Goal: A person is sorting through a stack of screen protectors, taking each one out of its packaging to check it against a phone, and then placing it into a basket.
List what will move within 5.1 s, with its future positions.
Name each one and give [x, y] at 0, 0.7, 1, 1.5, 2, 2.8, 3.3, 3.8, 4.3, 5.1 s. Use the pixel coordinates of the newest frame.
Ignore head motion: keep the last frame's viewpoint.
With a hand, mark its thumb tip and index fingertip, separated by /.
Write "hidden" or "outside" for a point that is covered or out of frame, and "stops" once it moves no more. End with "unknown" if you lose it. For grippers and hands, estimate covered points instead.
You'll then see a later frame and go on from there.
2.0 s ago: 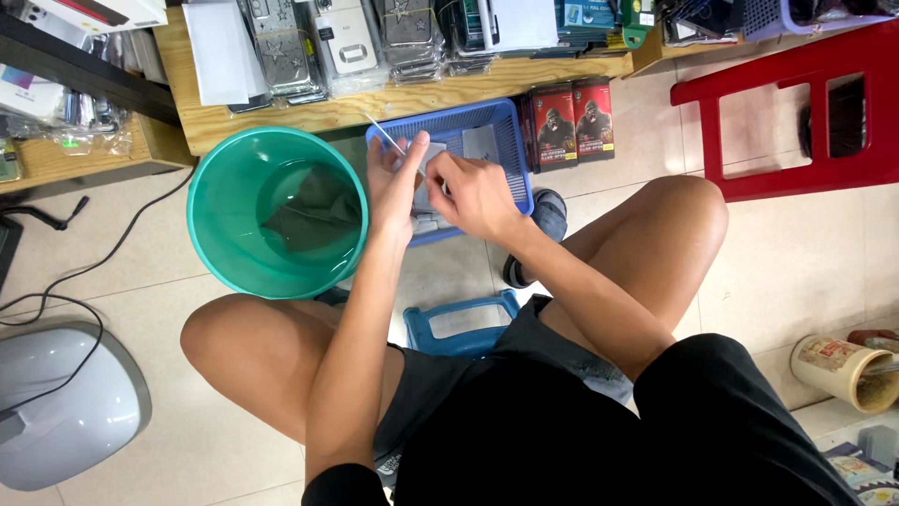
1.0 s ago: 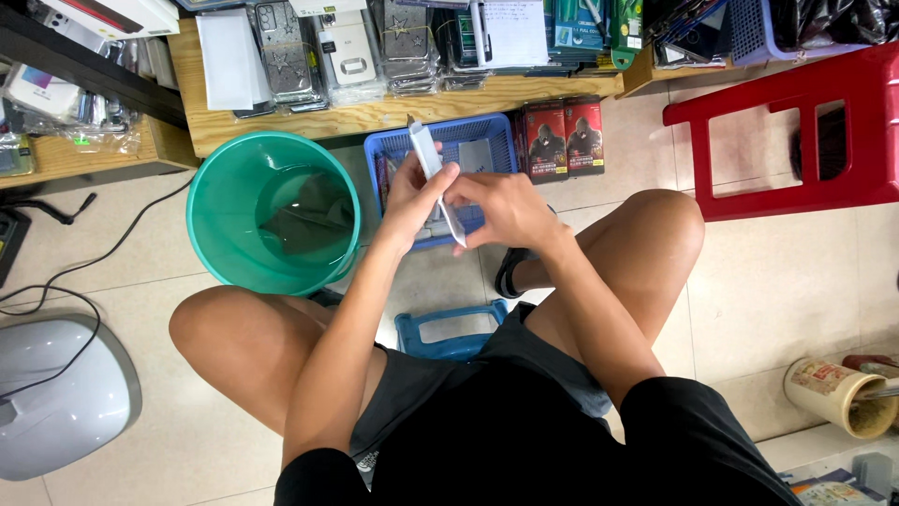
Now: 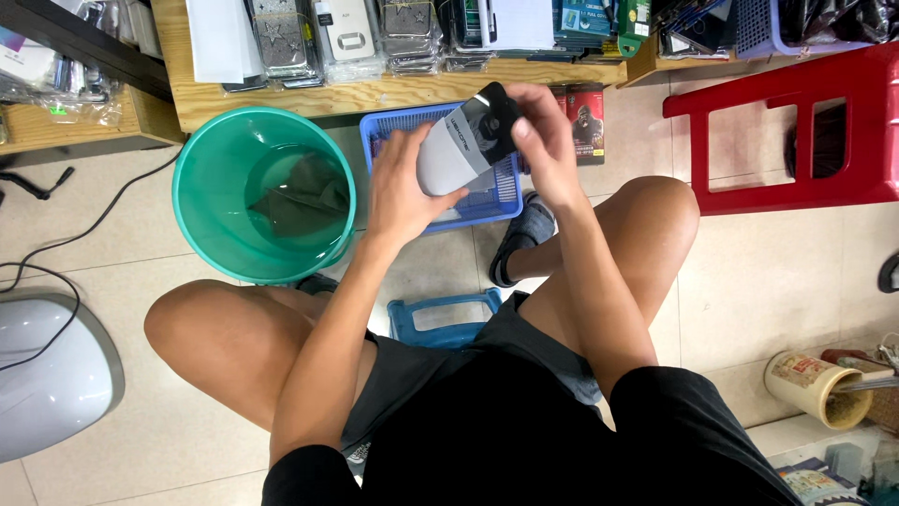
white screen protector sleeve: [444, 159] [437, 163] [430, 138] [426, 98] [406, 102] [408, 99] [408, 100] [398, 114] [416, 144] [402, 138]
black glass screen protector: [485, 124] [576, 100] [500, 140] [460, 146] [438, 134] [439, 138] [442, 138] [442, 134] [439, 122] [422, 136]
left hand: [464, 195]/[429, 127] [447, 159]/[396, 109] [408, 138]/[422, 124] [428, 137]/[425, 115] [406, 128]/[402, 110] [411, 134]/[410, 115] [412, 133]/[411, 113] [405, 126]/[383, 92] [397, 130]/[413, 147] [399, 126]/[399, 101]
right hand: [517, 123]/[505, 93] [647, 94]/[578, 35] [552, 114]/[475, 111] [498, 118]/[426, 136] [436, 180]/[429, 148] [469, 133]/[413, 140] [470, 135]/[414, 142] [472, 133]/[417, 134] [447, 152]/[465, 113] [466, 147]/[455, 129]

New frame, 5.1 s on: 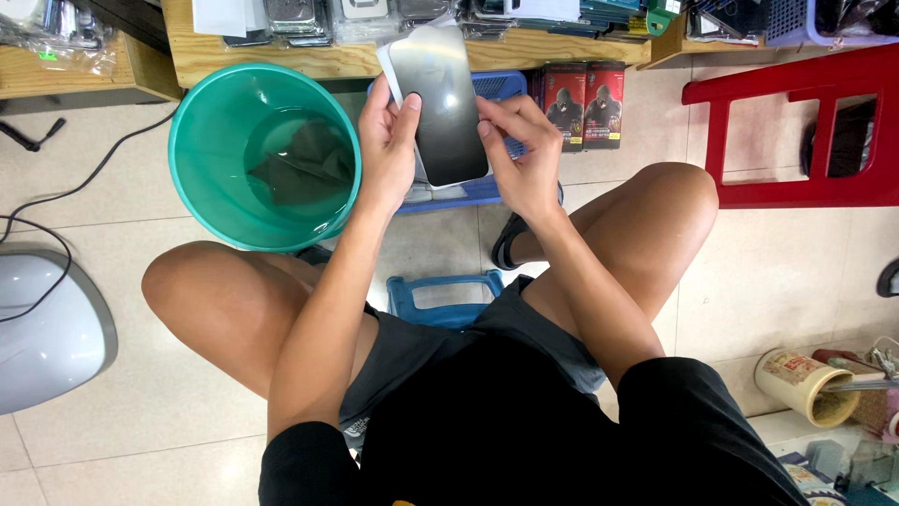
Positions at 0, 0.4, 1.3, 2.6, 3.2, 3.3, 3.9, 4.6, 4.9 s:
white screen protector sleeve: [419, 107] [418, 107] [407, 128] [477, 187] [489, 189] [491, 190] [489, 187] [457, 196] [456, 178]
black glass screen protector: [440, 105] [443, 106] [444, 129] [538, 85] [532, 92] [533, 92] [527, 98] hidden hidden
left hand: [416, 93]/[418, 65] [421, 95]/[422, 60] [389, 84]/[409, 86] [493, 172]/[472, 185] [497, 178]/[467, 189] [499, 178]/[467, 189] [500, 176]/[485, 189] [473, 145]/[477, 149] [466, 140]/[454, 96]
right hand: [485, 121]/[476, 100] [489, 124]/[482, 105] [434, 178]/[464, 104] [593, 84]/[485, 99] [579, 98]/[491, 78] [582, 101]/[488, 78] [631, 79]/[577, 13] [482, 135]/[466, 133] [469, 144]/[460, 115]

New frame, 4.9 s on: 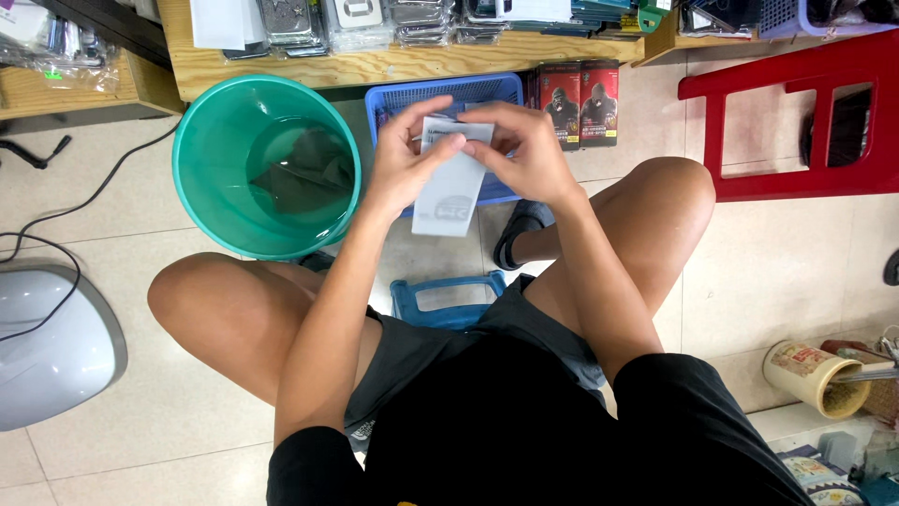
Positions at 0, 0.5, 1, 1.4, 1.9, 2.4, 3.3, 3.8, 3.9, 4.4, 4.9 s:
white screen protector sleeve: [451, 177] [464, 152] [403, 108] [457, 123] [480, 128] [467, 123] stops
stack of white sleeved screen protectors: [425, 130] [425, 130] [425, 130] [425, 130] [425, 130] [425, 130] [408, 115] [409, 112] [411, 116] [404, 106] [386, 101]
left hand: [462, 140]/[448, 98] [474, 162]/[468, 128] [412, 101]/[393, 88] [373, 91]/[349, 73] [370, 92]/[357, 82] [373, 98]/[363, 88] [418, 129]/[414, 123] [457, 194]/[455, 192] [458, 192]/[458, 191] [443, 195]/[446, 183] [443, 199]/[448, 190]
right hand: [464, 144]/[454, 116] [509, 99]/[490, 89] [444, 166]/[443, 170] [474, 150]/[471, 157] [490, 163]/[487, 169] [444, 166]/[451, 173] [426, 159]/[437, 162] [417, 156]/[430, 158] [424, 155]/[431, 157] [407, 150]/[445, 150] [408, 149]/[420, 134]

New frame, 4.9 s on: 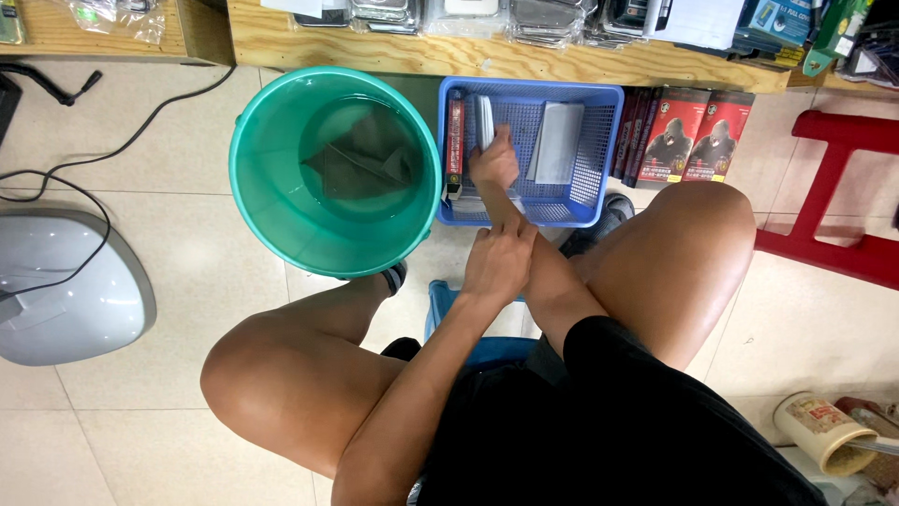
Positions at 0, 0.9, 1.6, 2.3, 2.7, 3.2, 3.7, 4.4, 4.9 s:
stack of white sleeved screen protectors: [483, 126] [459, 180] [504, 177] [508, 160] [513, 168] [483, 167] [472, 154] [471, 168] [471, 168]
white screen protector sleeve: hidden hidden hidden hidden hidden hidden hidden [479, 143] [494, 171]
red and black screen protector box: [455, 142] hidden [465, 156] [473, 156] [490, 139] [496, 133] stops
left hand: [524, 248]/[529, 236] [546, 263]/[545, 246] [539, 278]/[541, 256] [528, 279]/[532, 251] [513, 278]/[527, 249] [512, 274]/[523, 249] [521, 270]/[520, 241] [530, 264]/[525, 230] [559, 178]/[454, 123]
right hand: [477, 149]/[493, 134] [456, 179]/[454, 163] [495, 165]/[504, 165] [496, 144]/[506, 154] [508, 153]/[506, 163] [469, 159]/[482, 156] [467, 155]/[490, 145] [484, 146]/[490, 146] [525, 195]/[538, 207]

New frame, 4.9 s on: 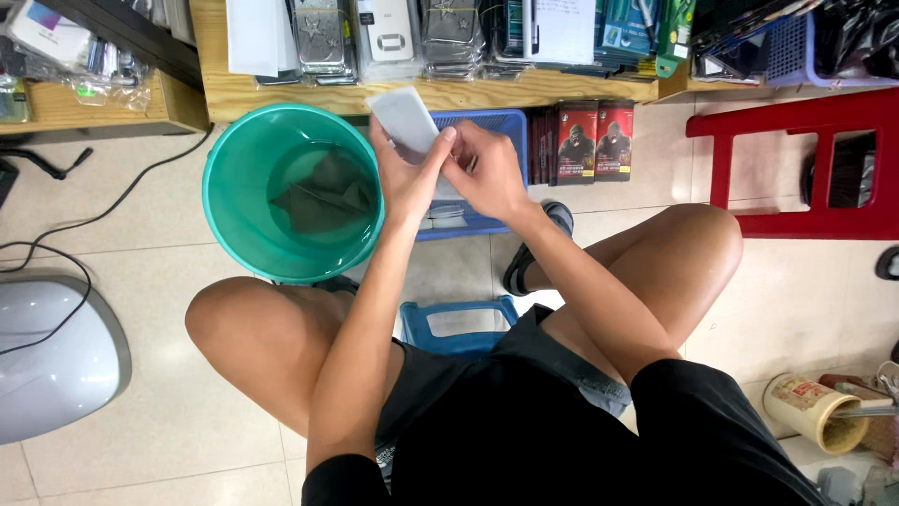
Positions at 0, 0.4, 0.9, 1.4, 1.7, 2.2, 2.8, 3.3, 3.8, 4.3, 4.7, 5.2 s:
white screen protector sleeve: [414, 135] [481, 171] [484, 167] [490, 164] [487, 169] [497, 163] [490, 177] [500, 139] [528, 122] [533, 134] [533, 137] [498, 130]
black glass screen protector: hidden hidden hidden [529, 146] [528, 156] [556, 134] [633, 111] [567, 145] [569, 149] [565, 154] [571, 158] [560, 152]
left hand: [463, 129]/[380, 108] [492, 141]/[464, 128] [524, 160]/[497, 135] [494, 196]/[479, 136] [485, 199]/[480, 139] [509, 197]/[478, 141] [503, 183]/[471, 140] [480, 150]/[493, 132] [521, 158]/[527, 133] [537, 179]/[535, 144] [535, 180]/[532, 148] [499, 141]/[472, 104]
right hand: [442, 150]/[454, 158] [505, 253]/[501, 185] [485, 215]/[494, 208] [542, 137]/[535, 142] [530, 153]/[528, 155] [597, 156]/[570, 94] [700, 104]/[636, 58] [613, 122]/[542, 120] [604, 129]/[537, 143] [606, 128]/[541, 148] [615, 135]/[546, 145] [601, 133]/[534, 133]

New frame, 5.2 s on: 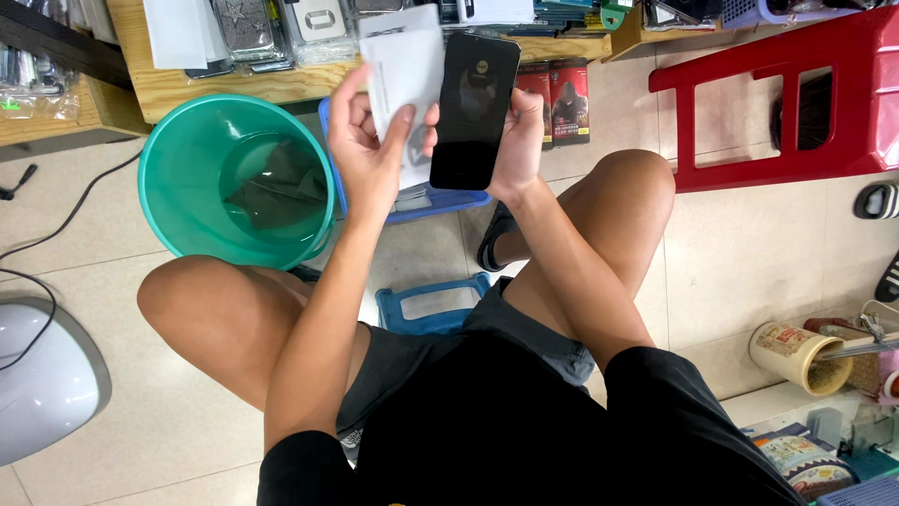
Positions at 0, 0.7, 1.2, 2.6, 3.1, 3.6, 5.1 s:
white screen protector sleeve: [405, 96] [408, 134] [394, 118] [392, 129] [395, 120] [435, 186] [456, 187]
black glass screen protector: [473, 112] [424, 112] [418, 109] [423, 110] [457, 82] [526, 69] [474, 91]
left hand: [409, 107]/[372, 70] [398, 110]/[392, 142] [384, 97]/[397, 79] [371, 94]/[376, 72] [350, 91]/[370, 94] [433, 148]/[440, 164] [452, 172]/[440, 194]
right hand: [512, 88]/[444, 94] [435, 120]/[439, 79] [453, 110]/[451, 80] [420, 156]/[447, 75] [463, 115]/[452, 68] [579, 58]/[491, 48] [523, 87]/[430, 86]

